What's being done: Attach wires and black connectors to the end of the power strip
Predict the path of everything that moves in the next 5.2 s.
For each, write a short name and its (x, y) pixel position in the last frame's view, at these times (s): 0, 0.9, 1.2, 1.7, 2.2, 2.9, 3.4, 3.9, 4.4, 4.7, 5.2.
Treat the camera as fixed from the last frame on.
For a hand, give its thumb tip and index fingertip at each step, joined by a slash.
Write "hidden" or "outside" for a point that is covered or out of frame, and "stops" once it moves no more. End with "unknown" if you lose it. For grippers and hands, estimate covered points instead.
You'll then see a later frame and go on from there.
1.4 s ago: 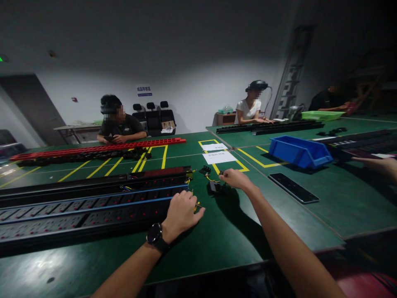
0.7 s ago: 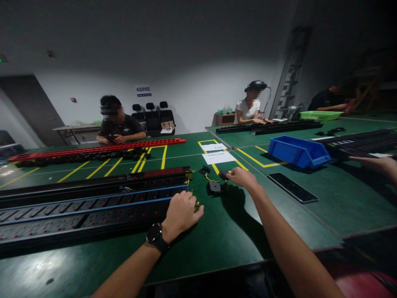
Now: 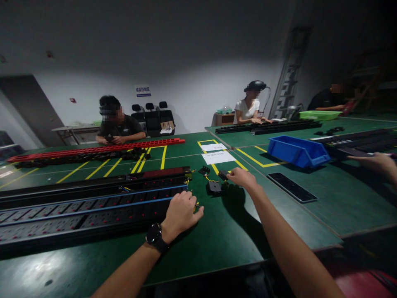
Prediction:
black connector with metal terminals: (204, 171) (204, 171) (204, 171) (205, 171) (207, 176) (215, 175) (219, 173) (227, 168) (217, 181) (210, 191) (210, 197)
right hand: (228, 175)/(231, 179) (212, 172)/(208, 172) (207, 175)/(203, 175) (205, 177)/(203, 173) (214, 175)/(207, 169) (213, 172)/(216, 175) (220, 171)/(220, 168) (223, 164)/(222, 161) unknown

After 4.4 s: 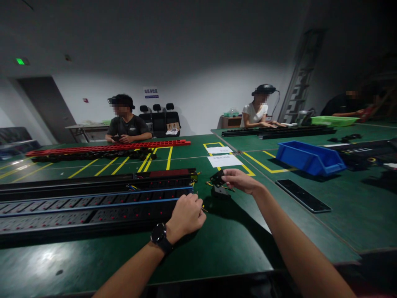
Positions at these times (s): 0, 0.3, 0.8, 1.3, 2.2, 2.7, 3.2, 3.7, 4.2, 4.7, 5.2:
black connector with metal terminals: (224, 184) (216, 193) (216, 200) (211, 206) (205, 204) stops

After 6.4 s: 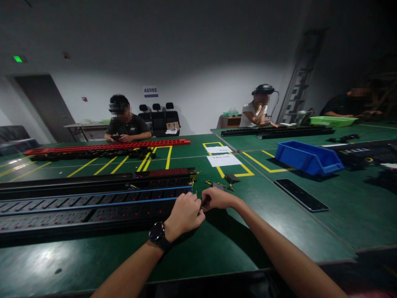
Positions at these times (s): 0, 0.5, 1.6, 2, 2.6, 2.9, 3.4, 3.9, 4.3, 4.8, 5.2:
black connector with metal terminals: (205, 202) (205, 202) (205, 202) (205, 203) (205, 203) (205, 203) (205, 203) (205, 202) (203, 211) stops
left hand: (201, 211)/(198, 209) (201, 211)/(198, 209) (201, 211)/(198, 209) (201, 211)/(198, 209) (201, 211)/(198, 209) (201, 211)/(198, 210) (201, 211)/(198, 210) (201, 211)/(198, 210) (203, 210)/(197, 210) (203, 199)/(194, 205) (186, 182)/(182, 190)
right hand: (205, 212)/(205, 206) (204, 213)/(205, 206) (205, 212)/(204, 205) (205, 212)/(204, 205) (205, 212)/(204, 206) (205, 212)/(205, 206) (205, 212)/(205, 206) (206, 211)/(205, 205) (221, 170)/(222, 173) unknown

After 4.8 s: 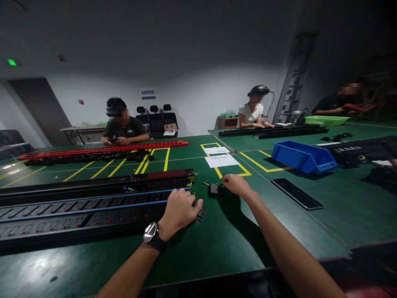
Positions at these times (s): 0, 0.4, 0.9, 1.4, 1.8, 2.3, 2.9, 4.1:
short yellow-green wire: (226, 188) (226, 188) (226, 188) (226, 188) (224, 184) (216, 176) (210, 173) (208, 179)
left hand: (201, 201)/(192, 207) (184, 184)/(180, 192) (185, 187)/(183, 193) (185, 189)/(182, 195) stops

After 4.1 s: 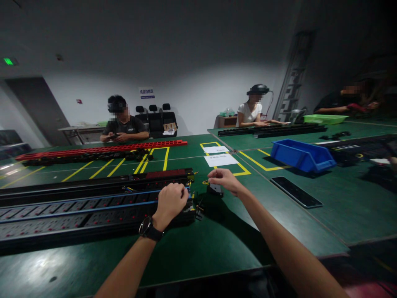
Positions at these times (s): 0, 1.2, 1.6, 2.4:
short yellow-green wire: (208, 178) (196, 189) (195, 191) (192, 189)
left hand: (185, 189)/(183, 196) (194, 193)/(196, 191) stops
right hand: (208, 181)/(209, 178) (195, 192)/(195, 184) (196, 193)/(195, 185) (197, 184)/(197, 184)

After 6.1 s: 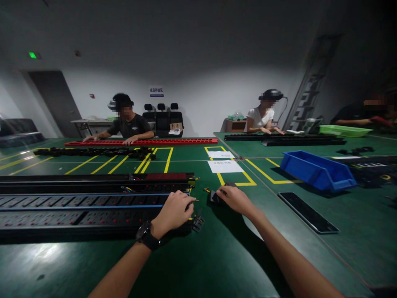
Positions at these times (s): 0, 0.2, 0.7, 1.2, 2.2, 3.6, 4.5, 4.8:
black box connector with yellow lead: (217, 198) (216, 198) (216, 197) (214, 199) (203, 201) (200, 208) stops
left hand: (192, 205)/(197, 202) (195, 203)/(196, 203) (194, 198)/(190, 198) (194, 197)/(189, 201) (194, 199)/(189, 202) (193, 198)/(190, 203) (188, 193)/(189, 200) (188, 194)/(189, 201)
right hand: (218, 192)/(218, 196) (217, 195)/(217, 196) (218, 198)/(219, 197) (218, 199)/(221, 195) (204, 194)/(203, 193) (204, 206)/(195, 193) (203, 202)/(197, 193) (208, 212)/(197, 208)

